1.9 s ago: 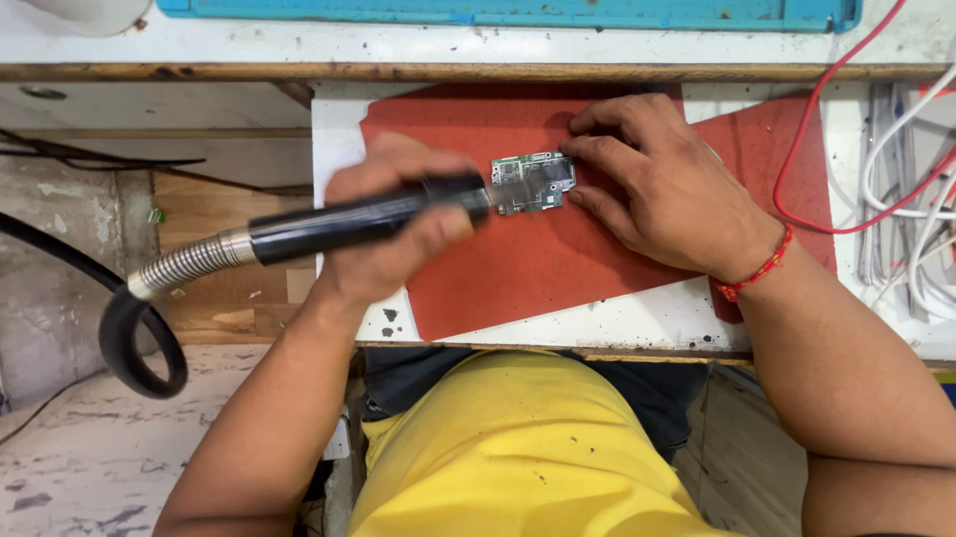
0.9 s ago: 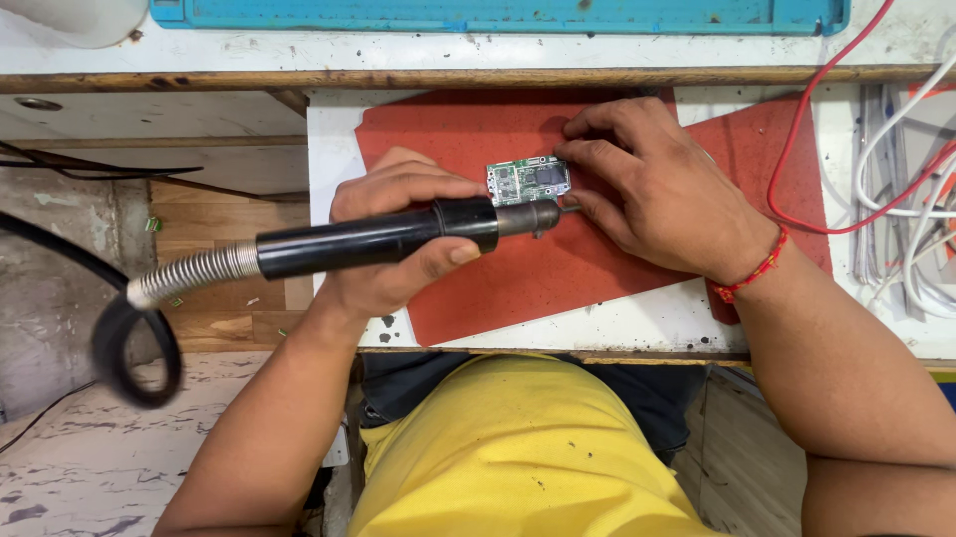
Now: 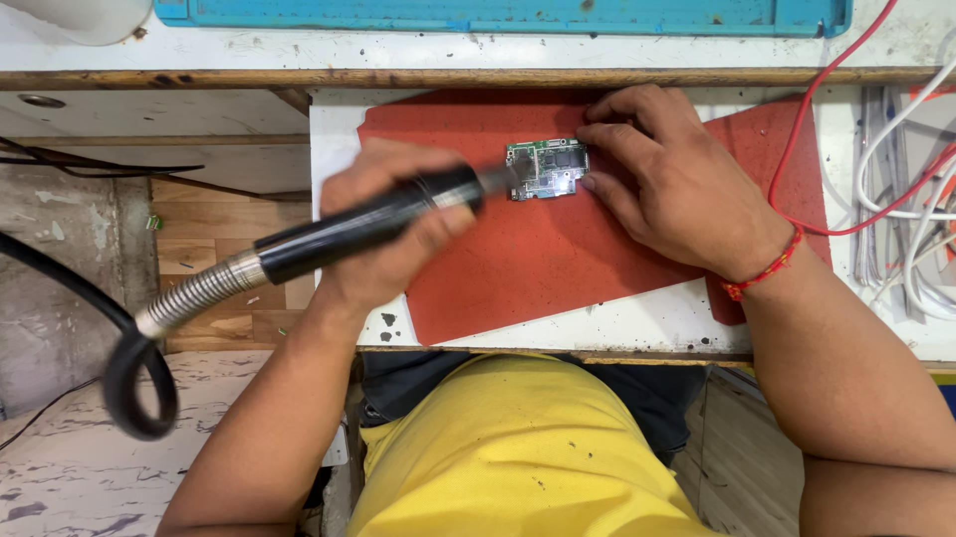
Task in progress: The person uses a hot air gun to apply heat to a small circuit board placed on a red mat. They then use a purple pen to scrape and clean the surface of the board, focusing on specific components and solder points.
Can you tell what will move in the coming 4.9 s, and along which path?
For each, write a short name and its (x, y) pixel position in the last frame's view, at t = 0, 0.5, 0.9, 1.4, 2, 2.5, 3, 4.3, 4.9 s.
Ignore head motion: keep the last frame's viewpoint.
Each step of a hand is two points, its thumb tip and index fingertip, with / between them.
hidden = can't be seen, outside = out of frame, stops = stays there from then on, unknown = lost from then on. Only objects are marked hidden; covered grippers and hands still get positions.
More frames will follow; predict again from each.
black hot air gun: (373, 225) (389, 232) (386, 212) (377, 216) (382, 230) (392, 242) (489, 263) outside outside
small green circuit board: (547, 169) (546, 166) (551, 169) (563, 161) (562, 162) (563, 165) (560, 153) stops
purple toothbrush: hidden hidden hidden hidden hidden hidden (745, 202) (745, 202) (722, 181)
left hand: (465, 216)/(452, 165) (488, 236)/(474, 175) (485, 223)/(469, 166) (480, 227)/(465, 170) (472, 222)/(462, 169) (487, 248)/(475, 187) (503, 289)/(498, 211) outside outside
right hand: (591, 183)/(581, 133) (589, 187)/(575, 138) (588, 188)/(577, 141) (592, 195)/(581, 125) (584, 205)/(576, 135) (586, 208)/(577, 138) (563, 258)/(544, 175) (598, 174)/(654, 68) (606, 166)/(645, 85)

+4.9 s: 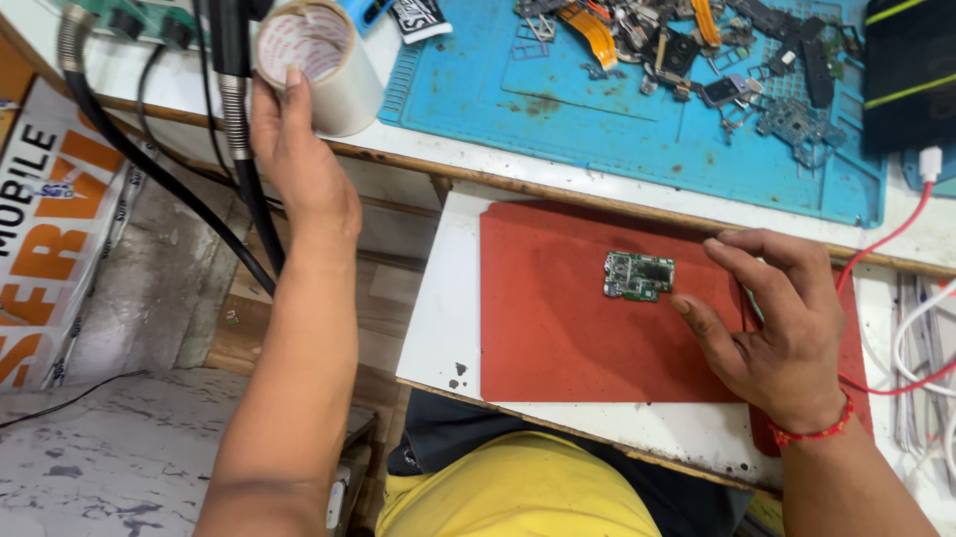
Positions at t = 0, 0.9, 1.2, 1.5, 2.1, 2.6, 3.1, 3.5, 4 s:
purple toothbrush: (766, 326) (745, 308) (682, 327) (641, 333) (663, 301) (630, 325) (629, 324) (647, 331) (663, 298)
left hand: (290, 75)/(287, 40) (601, 317)/(601, 258) (623, 321)/(608, 265) (609, 323)/(606, 268) (610, 324)/(599, 264) stops
right hand: (676, 294)/(715, 246) (746, 328)/(762, 315) (712, 373)/(703, 334) (679, 395)/(655, 327) (679, 385)/(651, 316) (686, 377)/(662, 312) (670, 379)/(647, 318) (688, 381)/(668, 316) (684, 377)/(659, 306)

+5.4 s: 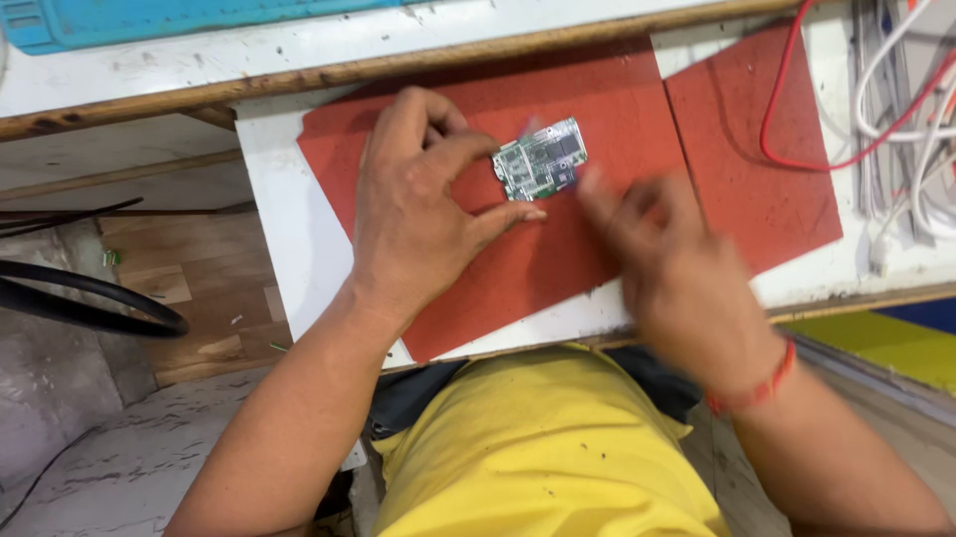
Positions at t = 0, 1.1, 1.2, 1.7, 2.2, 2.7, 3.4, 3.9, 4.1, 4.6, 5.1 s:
purple toothbrush: (568, 173) (544, 202) (579, 169) (581, 150) (584, 211) (578, 159) (555, 178) (556, 191) (548, 205) (589, 162) (588, 159)
left hand: (536, 222)/(492, 152) (531, 218)/(494, 155) (532, 217)/(492, 153) (539, 222)/(489, 148) (538, 224)/(485, 127) (534, 228)/(486, 140) (537, 221)/(495, 156) (539, 216)/(493, 156) (538, 214)/(490, 153) (537, 218)/(492, 159) (541, 222)/(496, 160)
right hand: (639, 239)/(595, 170) (635, 254)/(581, 175) (637, 259)/(585, 180) (641, 229)/(594, 164) (624, 261)/(583, 200) (636, 246)/(589, 182) (635, 245)/(586, 170) (628, 250)/(577, 190) (617, 255)/(573, 199) (645, 248)/(594, 184) (642, 237)/(601, 177)

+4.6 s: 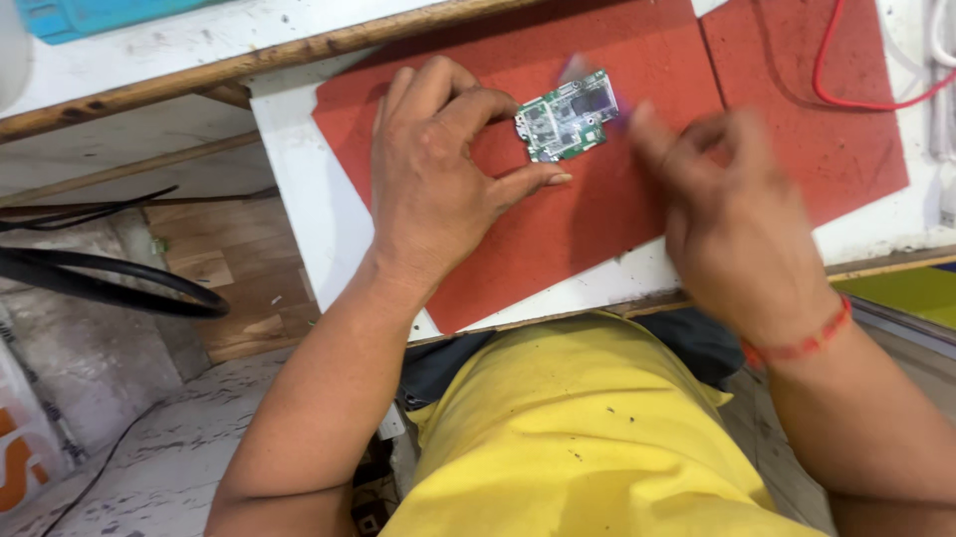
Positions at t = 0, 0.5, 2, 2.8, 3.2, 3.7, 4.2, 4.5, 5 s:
small green circuit board: (566, 116) (566, 117) (567, 118) (565, 127) (556, 137) (560, 129) (561, 137) (559, 140) (564, 130)
purple toothbrush: (615, 113) (614, 111) (596, 146) (576, 173) (609, 169) (604, 138) (596, 135) (623, 144) (577, 178)
left hand: (558, 179)/(506, 115) (561, 184)/(510, 116) (560, 187)/(507, 110) (553, 178)/(505, 132) (554, 180)/(502, 140) (557, 187)/(504, 141) (554, 181)/(499, 134) (556, 182)/(501, 138) (555, 182)/(503, 128)
right hand: (679, 208)/(621, 138) (675, 196)/(629, 130) (663, 222)/(606, 151) (671, 228)/(608, 158) (671, 231)/(638, 166) (663, 210)/(627, 141) (659, 221)/(610, 153) (663, 224)/(630, 161) (662, 235)/(607, 161)

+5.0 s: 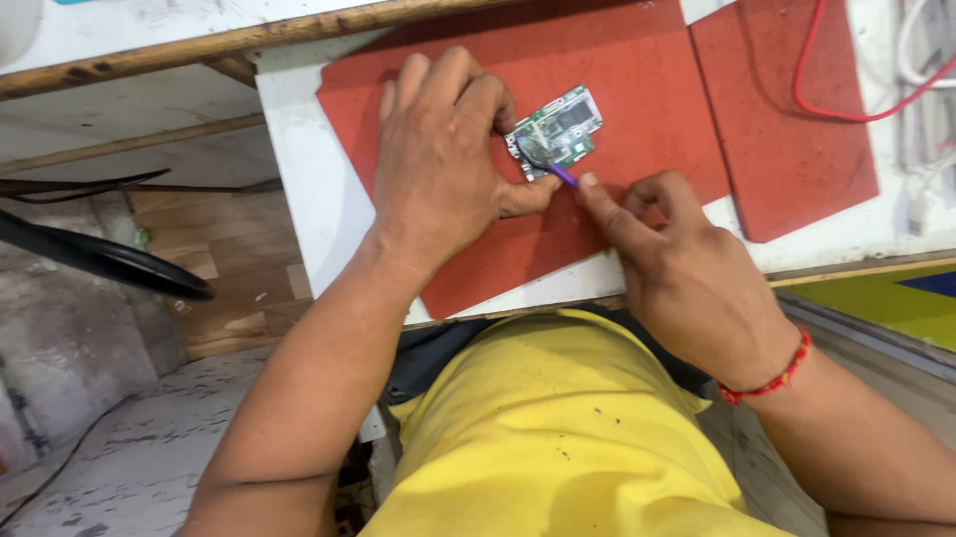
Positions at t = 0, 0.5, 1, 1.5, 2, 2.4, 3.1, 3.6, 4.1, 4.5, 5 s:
purple toothbrush: (566, 178) (578, 202) (575, 181) (621, 127) (563, 159) (594, 152) (552, 177) (678, 128) (673, 143) (599, 158) (622, 136)
left hand: (546, 181)/(498, 128) (547, 196)/(494, 103) (552, 198)/(494, 119) (545, 198)/(500, 138) (549, 192)/(498, 139) (550, 194)/(496, 140) (554, 187)/(504, 111) (544, 190)/(508, 129) (545, 194)/(516, 116) stops
right hand: (646, 232)/(594, 161) (638, 255)/(588, 186) (647, 239)/(595, 175) (669, 222)/(623, 151) (649, 213)/(600, 136) (653, 223)/(608, 150) (635, 227)/(583, 164) (699, 168)/(700, 126) (690, 214)/(686, 161) (659, 219)/(614, 154) (645, 206)/(634, 148)

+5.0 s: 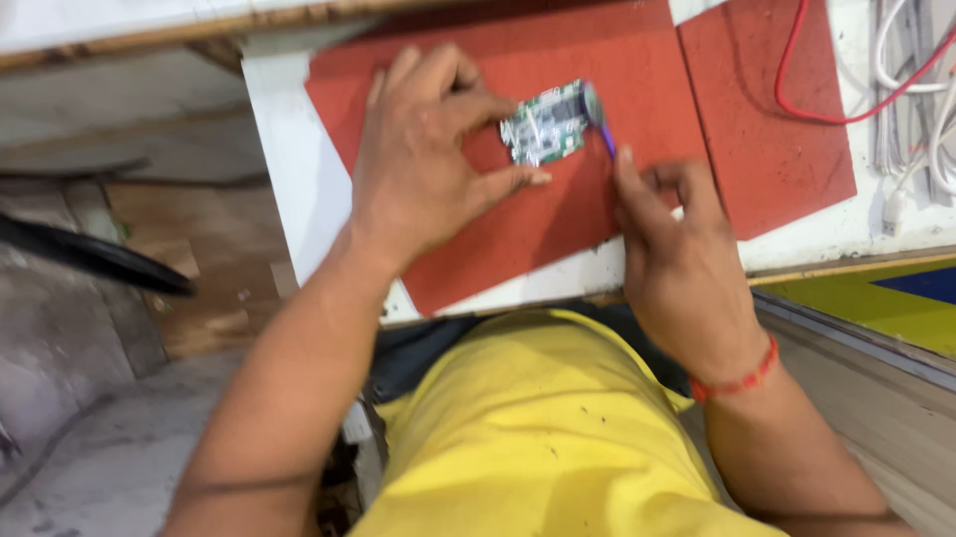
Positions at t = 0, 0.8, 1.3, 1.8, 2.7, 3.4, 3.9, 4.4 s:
purple toothbrush: (609, 143) (595, 138) (574, 152) (591, 148) (574, 139) (574, 136) (577, 122) (547, 172)
left hand: (542, 194)/(508, 124) (538, 189)/(503, 122) (538, 189)/(505, 118) (534, 189)/(500, 122) (529, 190)/(490, 123) stops
right hand: (631, 212)/(621, 154) (629, 212)/(600, 156) (619, 211)/(589, 157) (628, 217)/(594, 160) (621, 223)/(576, 160) (624, 218)/(574, 160) (623, 189)/(588, 131) (614, 221)/(566, 167)

